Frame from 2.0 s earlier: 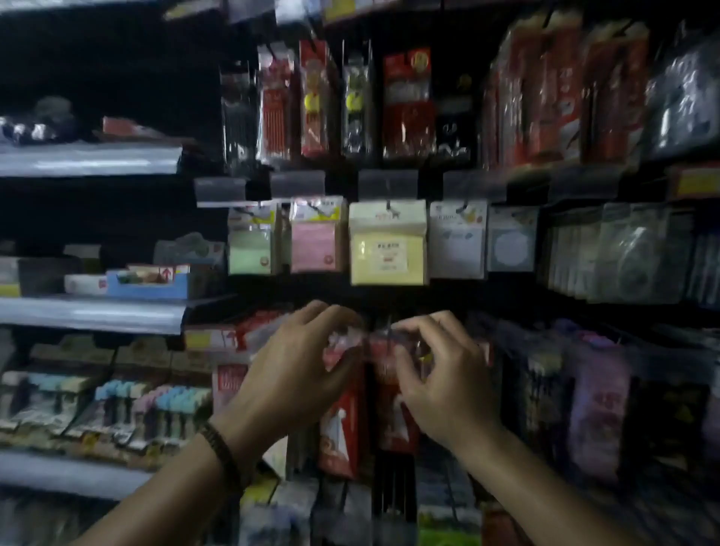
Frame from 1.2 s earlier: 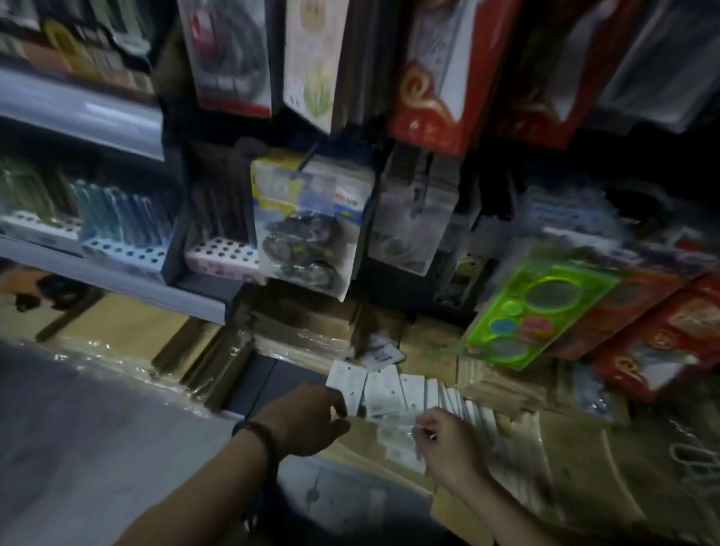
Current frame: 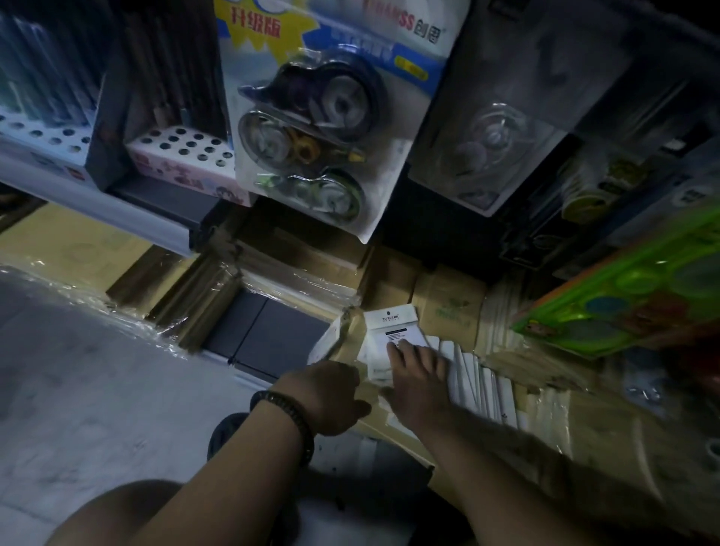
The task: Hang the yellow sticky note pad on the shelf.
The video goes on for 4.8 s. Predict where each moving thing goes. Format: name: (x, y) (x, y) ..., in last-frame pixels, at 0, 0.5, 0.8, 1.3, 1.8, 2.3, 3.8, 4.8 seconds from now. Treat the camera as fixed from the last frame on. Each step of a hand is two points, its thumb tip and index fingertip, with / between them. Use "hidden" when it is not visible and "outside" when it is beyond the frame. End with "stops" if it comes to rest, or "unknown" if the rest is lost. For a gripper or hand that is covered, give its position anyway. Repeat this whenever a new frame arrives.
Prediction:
yellow sticky note pad: (394, 332) (393, 331) (393, 328) (474, 383) hidden hidden hidden hidden
white sticky note pad: (379, 360) (375, 351) (385, 334) (428, 377) (645, 393) hidden hidden hidden
white sticky note pad with blue print: (330, 339) (297, 349) stops
left hand: (373, 398)/(363, 383) (360, 398)/(352, 380) (362, 399)/(352, 382) (448, 380)/(434, 366) unknown
right hand: (377, 394)/(394, 348) (378, 375)/(392, 346) (408, 364)/(400, 324) (470, 412)/(467, 393) unknown

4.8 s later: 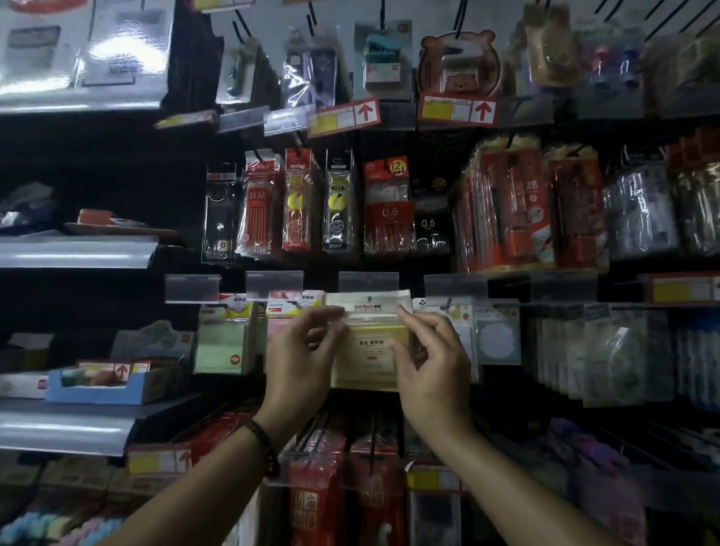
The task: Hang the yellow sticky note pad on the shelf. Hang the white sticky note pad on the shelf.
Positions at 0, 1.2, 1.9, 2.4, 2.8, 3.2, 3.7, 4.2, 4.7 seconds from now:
white sticky note pad: hidden hidden outside outside outside outside outside outside (469, 383)
white sticky note pad: hidden hidden hidden hidden outside outside outside outside (385, 430)
left hand: (341, 323)/(341, 311) outside outside outside outside outside outside outside (375, 436)/(344, 343)
right hand: (393, 341)/(401, 304) outside outside outside outside outside outside outside (439, 429)/(471, 362)

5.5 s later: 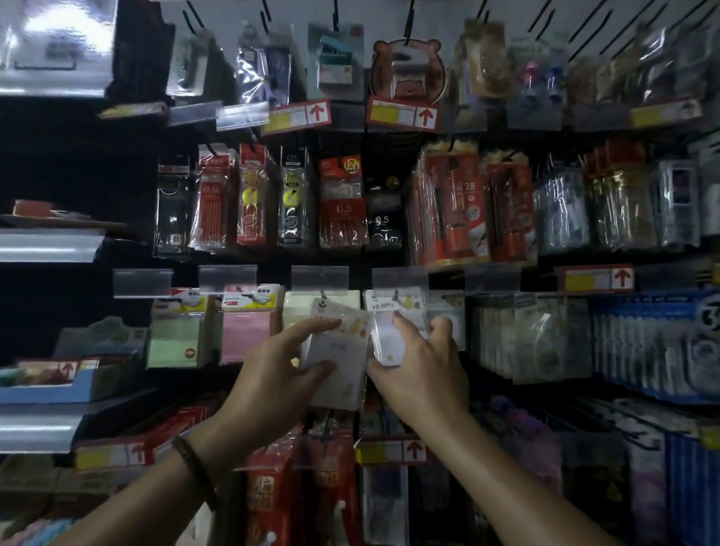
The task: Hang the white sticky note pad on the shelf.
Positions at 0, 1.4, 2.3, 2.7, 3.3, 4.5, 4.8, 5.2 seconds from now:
white sticky note pad: (336, 353) (393, 330) (392, 314) stops
left hand: (333, 360)/(340, 317) (395, 361)/(380, 307) (334, 537)/(335, 541) outside outside outside outside outside
right hand: (371, 358)/(399, 308) (422, 336)/(421, 306) (394, 431)/(393, 424) outside outside outside outside outside

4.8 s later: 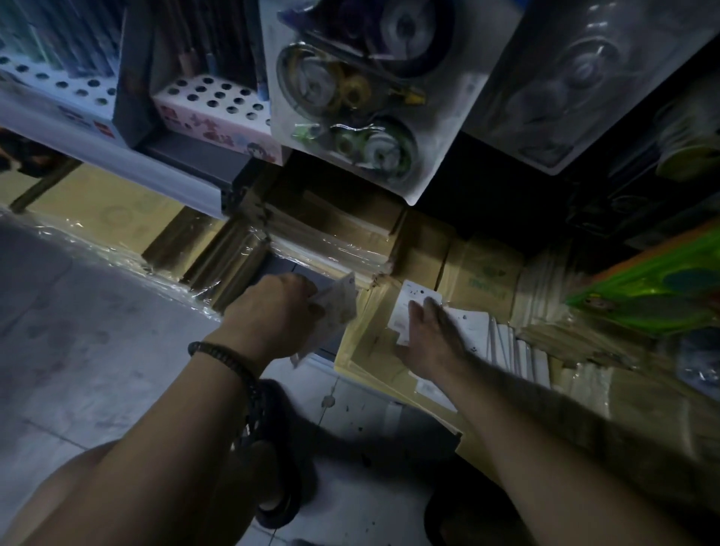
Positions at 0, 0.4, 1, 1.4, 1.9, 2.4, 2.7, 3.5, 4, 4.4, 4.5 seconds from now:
white sticky note pad with blue print: (327, 316) (339, 311) (380, 347) (701, 411) hidden hidden hidden hidden hidden hidden hidden
white sticky note pad with teal border: (412, 311) (409, 318) (487, 369) outside hidden hidden hidden hidden hidden hidden hidden
left hand: (319, 300)/(315, 306) (328, 296)/(325, 300) (387, 342)/(379, 343) outside unknown
right hand: (394, 344)/(414, 305) (395, 349)/(403, 315) (485, 367)/(491, 367) outside unknown

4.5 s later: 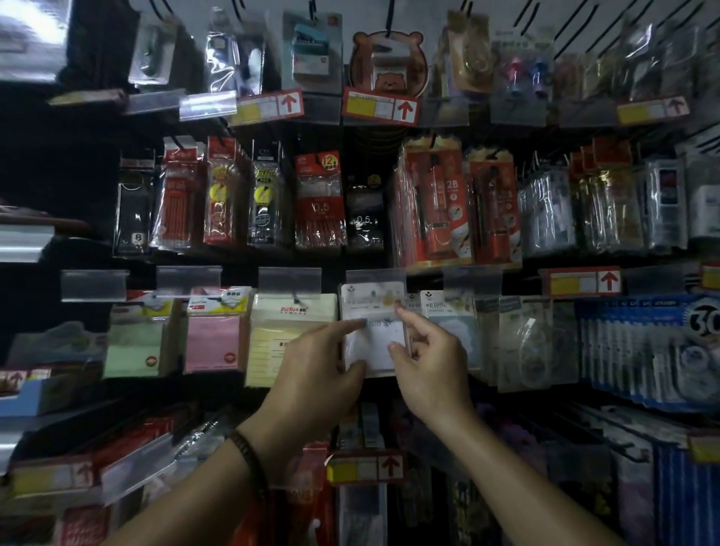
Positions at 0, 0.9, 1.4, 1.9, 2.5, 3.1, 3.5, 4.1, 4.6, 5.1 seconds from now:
white sticky note pad: hidden hidden outside outside outside outside outside outside outside (375, 384)
white sticky note pad with blue print: hidden hidden hidden outside outside outside outside outside outside (293, 406)
left hand: (363, 353)/(359, 305) (364, 474)/(362, 473) outside outside outside outside outside outside outside/(325, 545) (281, 408)/(293, 387)
right hand: (395, 342)/(401, 302) (385, 404)/(389, 377) outside outside outside outside outside outside outside (356, 426)/(394, 351)

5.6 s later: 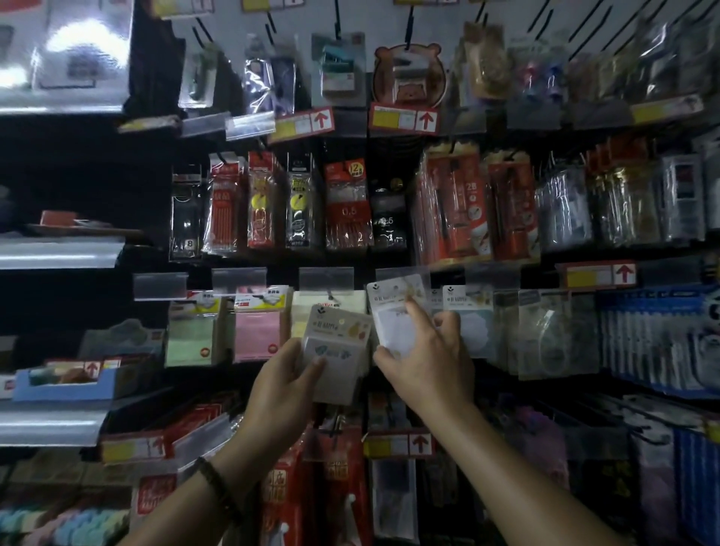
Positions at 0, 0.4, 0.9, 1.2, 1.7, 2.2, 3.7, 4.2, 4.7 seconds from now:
white sticky note pad with blue print: (334, 355) (342, 355) (372, 348) (403, 331) (401, 327) (401, 328) hidden hidden hidden
left hand: (319, 356)/(326, 346) (326, 354)/(333, 345) (359, 349)/(352, 336) (382, 345)/(373, 322) (400, 351)/(388, 308) (407, 397)/(410, 373) outside outside outside
right hand: (381, 345)/(411, 295) (376, 346)/(413, 299) (387, 350)/(404, 305) (415, 340)/(424, 306) (413, 329)/(420, 297) (414, 357)/(421, 319) outside outside outside

